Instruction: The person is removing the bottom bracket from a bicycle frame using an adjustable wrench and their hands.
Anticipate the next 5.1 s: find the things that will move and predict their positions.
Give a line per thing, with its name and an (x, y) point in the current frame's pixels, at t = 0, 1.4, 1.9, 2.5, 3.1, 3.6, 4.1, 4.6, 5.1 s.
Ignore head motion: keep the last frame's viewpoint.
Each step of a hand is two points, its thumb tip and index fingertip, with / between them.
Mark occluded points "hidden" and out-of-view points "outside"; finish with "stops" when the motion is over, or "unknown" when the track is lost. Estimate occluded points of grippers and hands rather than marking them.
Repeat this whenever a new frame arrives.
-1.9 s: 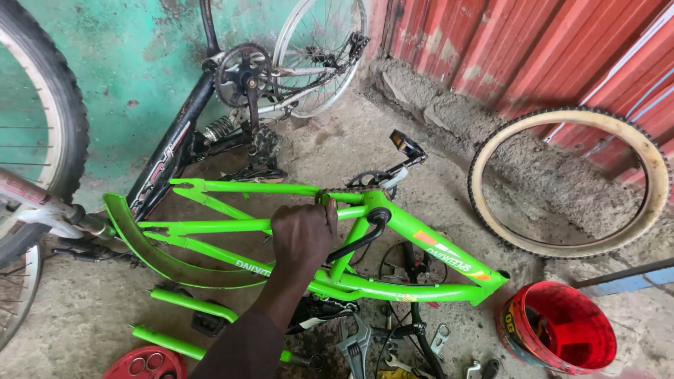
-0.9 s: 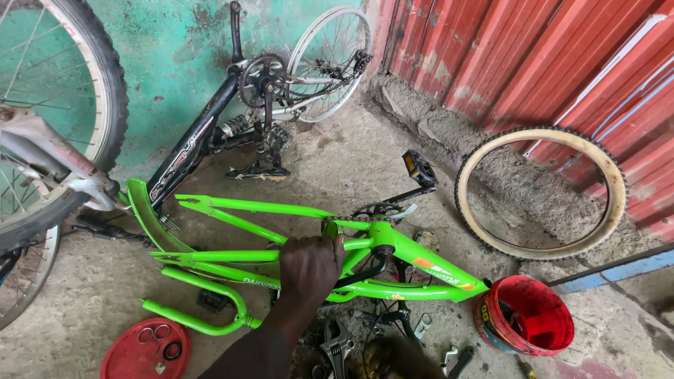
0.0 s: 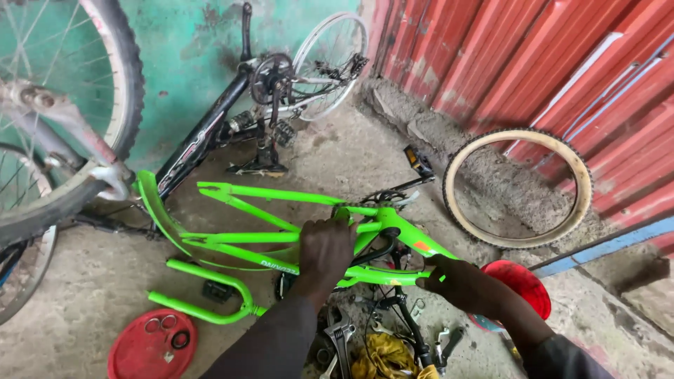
black crank with pedal: (419, 171) (424, 170) (416, 164) (422, 181) (415, 187) (396, 149) (376, 147) (379, 143) (405, 147)
left hand: (355, 225)/(336, 240) (356, 233)/(329, 249) (356, 243)/(328, 259) (354, 241)/(331, 257) (352, 220)/(334, 251) (346, 224)/(331, 241) (349, 230)/(327, 242) (344, 227)/(324, 240) (292, 232)/(284, 232)
right hand: (424, 285)/(426, 269) (368, 248)/(373, 251) (366, 256)/(377, 263) (387, 246)/(373, 253) (384, 234)/(370, 248) (375, 245)/(385, 252) (378, 242)/(385, 252) (395, 207)/(394, 225) (382, 194)/(381, 210)

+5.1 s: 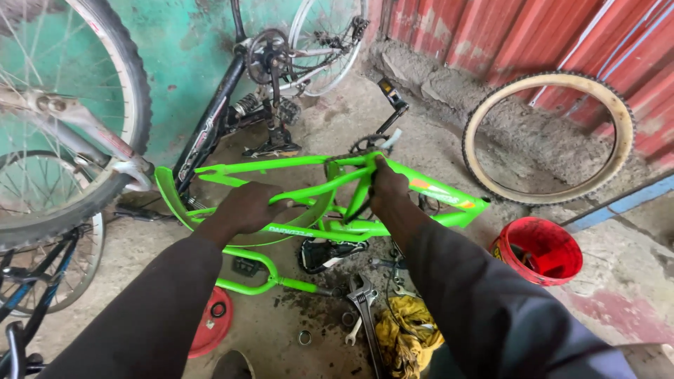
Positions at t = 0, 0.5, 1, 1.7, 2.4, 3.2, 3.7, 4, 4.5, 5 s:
green bicycle frame: (350, 198) (367, 188) (343, 199) (337, 193) (348, 203) stops
black crank with pedal: (394, 103) (381, 84) (311, 82) (286, 88) (307, 133) (297, 190) (302, 202) (291, 200) (292, 203) (293, 208)
left hand: (287, 203)/(281, 203) (319, 234)/(317, 219) (352, 251)/(355, 261) (360, 253)/(363, 262) (304, 194)/(313, 193) (337, 191)/(314, 171) (336, 209)/(314, 187) (346, 210)/(309, 191) (344, 208)/(307, 185) (301, 182)/(290, 194)
right hand: (381, 157)/(382, 174) (406, 130)/(415, 146) (373, 138)/(367, 147) (376, 188)/(377, 196) (356, 174)/(372, 177) (359, 174)/(357, 194) (366, 183)/(363, 200) (363, 183)/(366, 206) (359, 187)/(362, 209) (358, 185)/(362, 203)

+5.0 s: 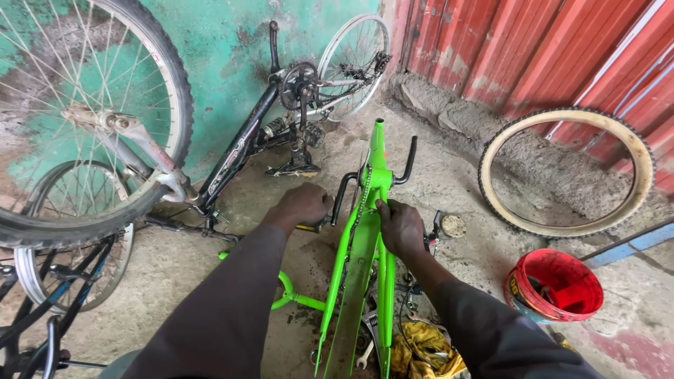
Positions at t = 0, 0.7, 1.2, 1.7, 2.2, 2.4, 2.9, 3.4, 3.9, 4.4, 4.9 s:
large adjustable wrench: (373, 328) (373, 328) (377, 347) (381, 362) (379, 356) (388, 318) (411, 223) (400, 227) (397, 229) (391, 217) (390, 230)
black crank with pedal: (320, 219) (328, 216) (312, 213) (308, 215) (307, 209) (304, 216) (304, 220) (302, 222) stops
left hand: (329, 196)/(318, 207) (355, 199)/(332, 194) (351, 234)/(328, 212) (342, 222)/(327, 207) (340, 216)/(327, 197) (339, 222)/(324, 203) (341, 226)/(326, 205) (336, 227)/(324, 207) (338, 229)/(324, 209) stops
right hand: (380, 200)/(382, 218) (377, 199)/(383, 218) (373, 197)/(377, 213) (424, 246)/(411, 257) (417, 262)/(412, 269) (431, 249)/(428, 253) (417, 234)/(419, 233) (402, 234)/(407, 225) (394, 252)/(403, 247) (395, 241)/(402, 244) (381, 256)/(398, 251)

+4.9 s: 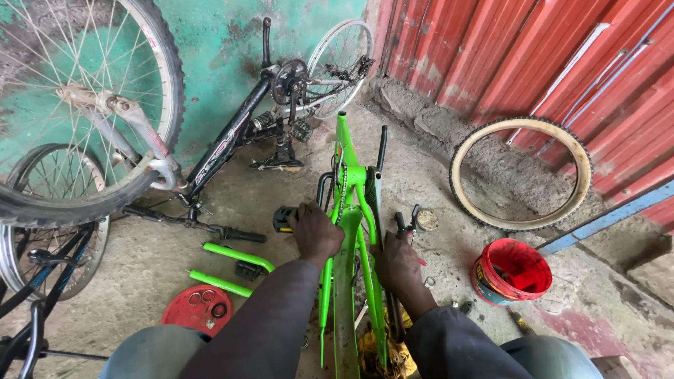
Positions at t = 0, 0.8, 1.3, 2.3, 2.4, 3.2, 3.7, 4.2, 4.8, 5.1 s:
large adjustable wrench: (379, 223) (378, 220) (372, 224) (374, 220) (373, 220) (373, 221) (373, 216) (370, 215) (368, 211) (374, 215)
black crank with pedal: (296, 217) (293, 210) (291, 215) (292, 214) (291, 213) (289, 216) (291, 215) stops
left hand: (329, 224)/(314, 202) (324, 220)/(315, 206) (324, 221)/(317, 211) (324, 225)/(316, 213) (323, 224)/(314, 212) (327, 227)/(311, 209) (327, 225)/(313, 210) (324, 222)/(311, 211) (340, 216)/(309, 203) (337, 218)/(315, 206)
right hand: (370, 246)/(385, 243) (381, 241)/(376, 241) (377, 243)/(371, 237) (375, 241)/(367, 239) (374, 241)/(367, 235) (373, 240)/(366, 234) (374, 239)/(369, 232) (379, 237)/(368, 248) (359, 250)/(368, 233) (358, 244)/(369, 241)

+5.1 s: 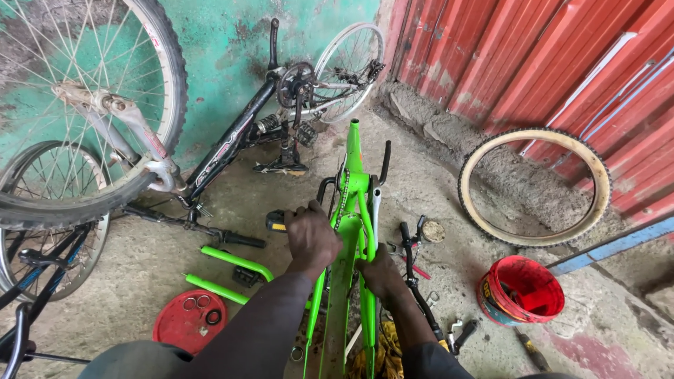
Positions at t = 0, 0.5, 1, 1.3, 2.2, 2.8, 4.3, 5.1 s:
black crank with pedal: (289, 218) (294, 215) (292, 210) (290, 216) (287, 216) (309, 214) (292, 231) (310, 178)
left hand: (337, 227)/(316, 214) (341, 204)/(321, 206) (322, 175)/(312, 201) (327, 191)/(320, 202) (341, 226)/(312, 194) (327, 179)/(327, 203) (316, 202)/(314, 195) (330, 167)/(332, 175)
right hand: (358, 256)/(370, 253) (366, 262)/(374, 252) (362, 259)/(372, 251) (362, 259)/(371, 249) (361, 259)/(368, 252) (362, 258)/(369, 251) (365, 264)/(370, 249) (378, 256)/(383, 248)

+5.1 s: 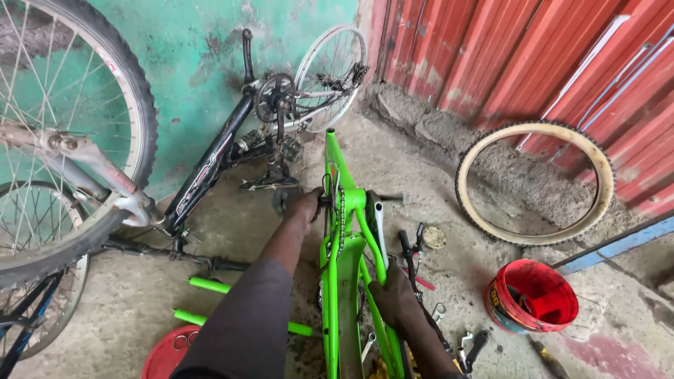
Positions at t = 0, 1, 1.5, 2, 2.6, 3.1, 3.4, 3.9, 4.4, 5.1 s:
large adjustable wrench: (381, 242) (383, 246) (381, 242) (382, 239) (380, 238) (380, 237) (386, 231) (381, 233) (383, 253) (389, 345)
black crank with pedal: (298, 201) (292, 152) (289, 225) (293, 147) (292, 143) (293, 141) (293, 219) (298, 139) stops
left hand: (318, 187)/(322, 195) (283, 232)/(286, 253) (259, 212)/(273, 195) (283, 280)/(270, 287) (249, 247)/(278, 246) (295, 140)/(312, 154) (273, 223)/(288, 209) (296, 239)/(302, 247) (329, 262)/(323, 269) (315, 241)/(306, 238)
right hand: (377, 285)/(382, 274) (376, 284)/(379, 280) (373, 284)/(379, 279) (368, 281)/(378, 281) (366, 278)/(377, 276) (366, 280)/(375, 275) (369, 275)/(376, 273) (366, 272)/(377, 270) (384, 269)/(376, 277) (373, 365)/(379, 373)

